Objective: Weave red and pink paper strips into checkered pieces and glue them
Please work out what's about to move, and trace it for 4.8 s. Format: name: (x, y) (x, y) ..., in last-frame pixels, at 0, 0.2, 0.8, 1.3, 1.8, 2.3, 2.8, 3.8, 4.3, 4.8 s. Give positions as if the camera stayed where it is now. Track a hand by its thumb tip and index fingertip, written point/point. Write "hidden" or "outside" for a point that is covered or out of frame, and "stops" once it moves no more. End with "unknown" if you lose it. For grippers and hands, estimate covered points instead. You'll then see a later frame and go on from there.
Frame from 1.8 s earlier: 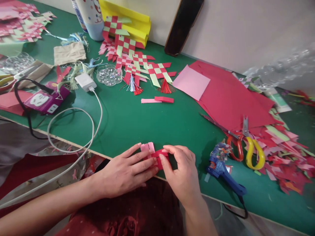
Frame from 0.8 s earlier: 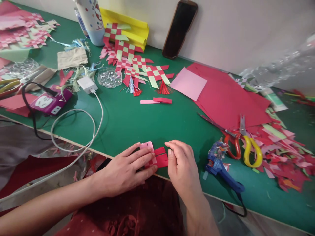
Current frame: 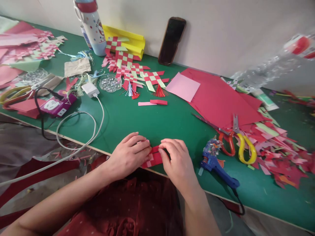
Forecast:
left hand: (150, 155)/(152, 149) (150, 155)/(152, 149) (148, 155)/(152, 149) (146, 156)/(153, 152) (149, 159)/(151, 151) (150, 159)/(152, 154) (150, 159)/(152, 153) (149, 168)/(148, 156) (150, 153)/(153, 150) (151, 155)/(155, 150)
right hand: (161, 148)/(159, 149) (160, 147)/(158, 148) (161, 146)/(157, 144) (160, 145)/(158, 147) (160, 146)/(159, 148) (161, 146)/(159, 149) (160, 146)/(157, 141) (160, 147)/(156, 143) (167, 146)/(161, 142) (162, 146)/(159, 147)

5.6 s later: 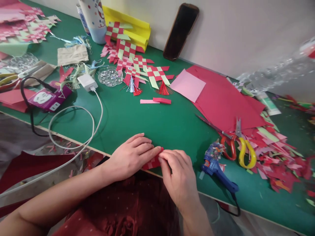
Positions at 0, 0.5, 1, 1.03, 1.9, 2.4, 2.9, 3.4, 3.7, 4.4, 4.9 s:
blue hot glue gun: (214, 166) (213, 164) (236, 171) (243, 173) (186, 168) (183, 166) (184, 167) (183, 167) (188, 165) (226, 161) (214, 162)
left hand: (151, 157)/(160, 149) (150, 157)/(158, 152) (150, 156)/(158, 152) (150, 156)/(158, 152) (150, 155)/(156, 153) (150, 155)/(153, 155) (149, 154)/(154, 154) (150, 155)/(155, 154) (151, 155)/(154, 152) (151, 156)/(158, 152) (153, 156)/(155, 147)
right hand: (161, 157)/(158, 156) (215, 177)/(218, 159) (229, 175)/(239, 158) (231, 176)/(246, 160) (184, 173)/(187, 159) (184, 170)/(187, 157) (184, 171)/(187, 158) (184, 172)/(186, 158) (188, 170)/(192, 157) (217, 168)/(228, 150) (188, 172)/(187, 156)

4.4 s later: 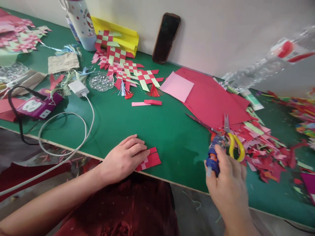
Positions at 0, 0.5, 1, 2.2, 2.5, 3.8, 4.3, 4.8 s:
red and pink woven paper piece: (147, 159) (146, 159) (147, 158) (149, 170) (153, 166) (153, 162) (151, 164) (145, 163)
blue hot glue gun: (215, 155) (205, 158) stops
left hand: (143, 157)/(151, 152) (146, 156)/(148, 148) (146, 156)/(148, 145) (141, 163)/(138, 140) (151, 159)/(142, 134) (155, 173)/(144, 133) (149, 170)/(138, 129) (141, 149)/(132, 124)
right hand: (207, 163)/(215, 145) (179, 169)/(177, 153) (158, 161)/(154, 148) (181, 172)/(178, 149) (164, 168)/(168, 146) (166, 156)/(171, 142) (153, 165)/(163, 144) (160, 161)/(161, 145)

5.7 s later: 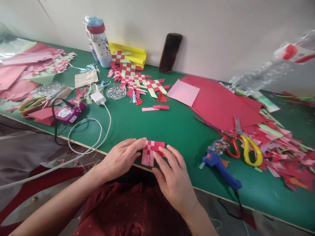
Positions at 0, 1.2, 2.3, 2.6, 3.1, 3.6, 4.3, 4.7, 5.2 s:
blue hot glue gun: (217, 161) (219, 160) (208, 190) (201, 192) (200, 188) (199, 188) (182, 178) (180, 177) (180, 176)
left hand: (137, 151)/(147, 141) (139, 164)/(148, 151) (152, 166)/(159, 149) (148, 162)/(154, 144) (150, 161)/(158, 145) (154, 159)/(166, 146) (154, 163)/(162, 143) (150, 163)/(156, 141) (150, 162)/(156, 141)
right hand: (156, 167)/(155, 154) (211, 167)/(225, 152) (199, 198)/(200, 178) (193, 198)/(193, 178) (194, 194)/(192, 177) (193, 196)/(192, 176) (181, 185)/(177, 165) (180, 182)/(176, 162) (179, 181)/(176, 163)

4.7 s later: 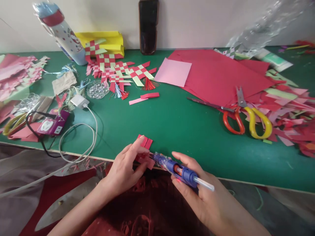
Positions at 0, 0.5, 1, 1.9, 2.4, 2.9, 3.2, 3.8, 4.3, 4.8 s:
blue hot glue gun: (176, 170) (177, 168) (178, 170) (179, 172) (215, 165) (257, 152) (236, 148) (236, 151) stops
left hand: (144, 158)/(144, 136) (144, 158)/(143, 136) (144, 158)/(144, 136) (146, 161)/(145, 139) (145, 160)/(150, 149) (142, 160)/(147, 149) (145, 159)/(147, 141) (147, 156)/(149, 138) (148, 157)/(149, 137) (143, 157)/(148, 144)
right hand: (176, 174)/(171, 153) (176, 173)/(171, 154) (177, 175)/(172, 156) (178, 175)/(173, 156) (203, 173)/(203, 153) (235, 161)/(267, 138) (234, 157)/(251, 135) (162, 158)/(155, 156) (159, 155)/(154, 155) (162, 157)/(155, 157)

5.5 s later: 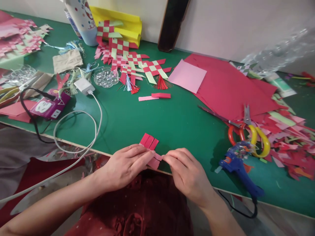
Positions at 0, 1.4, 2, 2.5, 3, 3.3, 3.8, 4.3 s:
red and pink woven paper piece: (149, 151) (148, 151) (150, 151) (147, 158) (140, 171) (166, 151) (174, 118) (169, 123)
left hand: (145, 164)/(154, 155) (146, 168)/(153, 158) (146, 168)/(154, 155) (137, 180)/(138, 180) (144, 179)/(148, 184) (173, 165)/(167, 162) (177, 125)/(172, 127) (175, 128)/(167, 134)
right hand: (170, 161)/(158, 158) (153, 172)/(153, 154) (170, 169)/(167, 159) (159, 171)/(152, 165) (176, 189)/(168, 174) (168, 164)/(165, 167) (180, 119)/(173, 121) (175, 118)/(172, 127)

